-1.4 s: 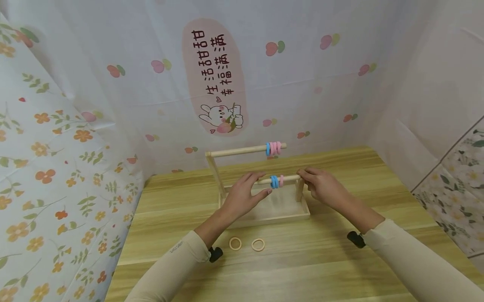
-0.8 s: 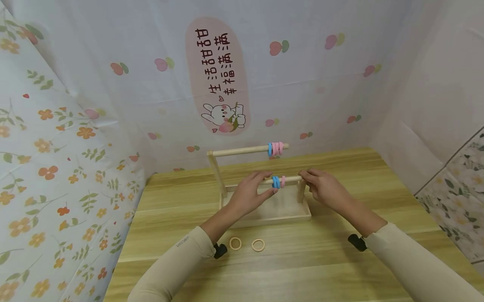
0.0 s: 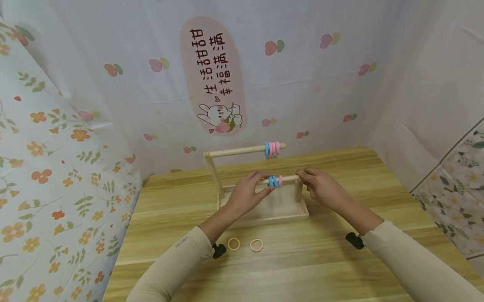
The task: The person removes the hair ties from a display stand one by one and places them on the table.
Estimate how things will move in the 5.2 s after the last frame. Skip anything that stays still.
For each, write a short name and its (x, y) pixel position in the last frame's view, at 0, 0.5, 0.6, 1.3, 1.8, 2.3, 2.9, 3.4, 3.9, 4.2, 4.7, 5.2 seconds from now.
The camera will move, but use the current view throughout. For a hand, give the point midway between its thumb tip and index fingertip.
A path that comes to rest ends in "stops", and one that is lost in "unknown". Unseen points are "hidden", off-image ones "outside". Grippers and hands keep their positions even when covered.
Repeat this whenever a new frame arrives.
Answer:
blue hair tie: (271, 181) (269, 181) (269, 181) (265, 182) (260, 181) (256, 180) (252, 181) (250, 182) (251, 186) (252, 188) (251, 190) (253, 198)
left hand: (275, 182) (274, 182) (274, 182) (270, 182) (263, 185) (260, 184) (255, 185) (254, 185) (255, 191) (257, 195) (256, 195) (258, 201)

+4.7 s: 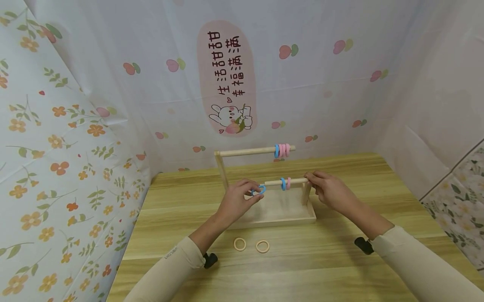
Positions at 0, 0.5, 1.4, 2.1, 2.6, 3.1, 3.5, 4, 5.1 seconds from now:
blue hair tie: (260, 190) (262, 198) (269, 218) (276, 226) (280, 233) (283, 239) (282, 242) (284, 245) (284, 247)
left hand: (264, 196) (267, 202) (274, 222) (281, 231) (285, 237) (288, 244) (287, 246) stops

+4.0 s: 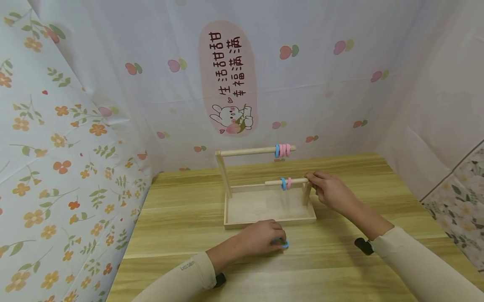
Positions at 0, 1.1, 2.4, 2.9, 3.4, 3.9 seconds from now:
left hand: (287, 248) (287, 250) (288, 252) (293, 238) (290, 228) (284, 218)

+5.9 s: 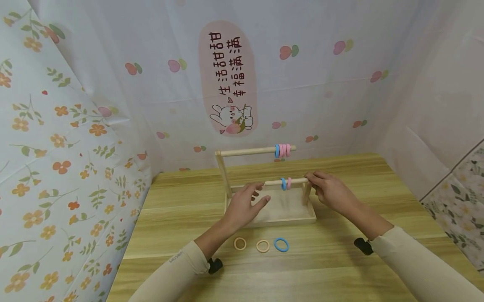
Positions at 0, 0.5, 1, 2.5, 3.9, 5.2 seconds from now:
left hand: (269, 191) (269, 189) (272, 188) (276, 185) (284, 185) (289, 185)

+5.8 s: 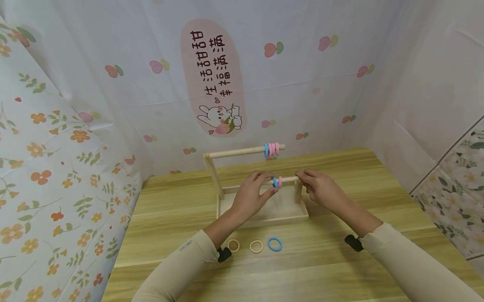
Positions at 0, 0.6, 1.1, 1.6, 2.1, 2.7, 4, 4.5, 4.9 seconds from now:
blue hair tie: (275, 182) (276, 182) (275, 181) (271, 180) (268, 182) (265, 182) (256, 181) (249, 181) (248, 183)
left hand: (279, 183) (281, 183) (280, 182) (277, 181) (274, 181) (270, 182) (262, 181) (255, 181) (253, 181)

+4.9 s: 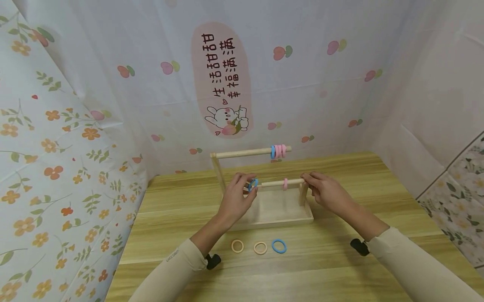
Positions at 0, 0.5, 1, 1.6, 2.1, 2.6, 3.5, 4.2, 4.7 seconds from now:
blue hair tie: (254, 184) (253, 186) (253, 191) (255, 196) (259, 203) (267, 210) (278, 218) (285, 225) (291, 233)
left hand: (259, 183) (258, 190) (258, 195) (260, 200) (265, 205) (273, 211) (284, 219) (292, 227) (299, 235)

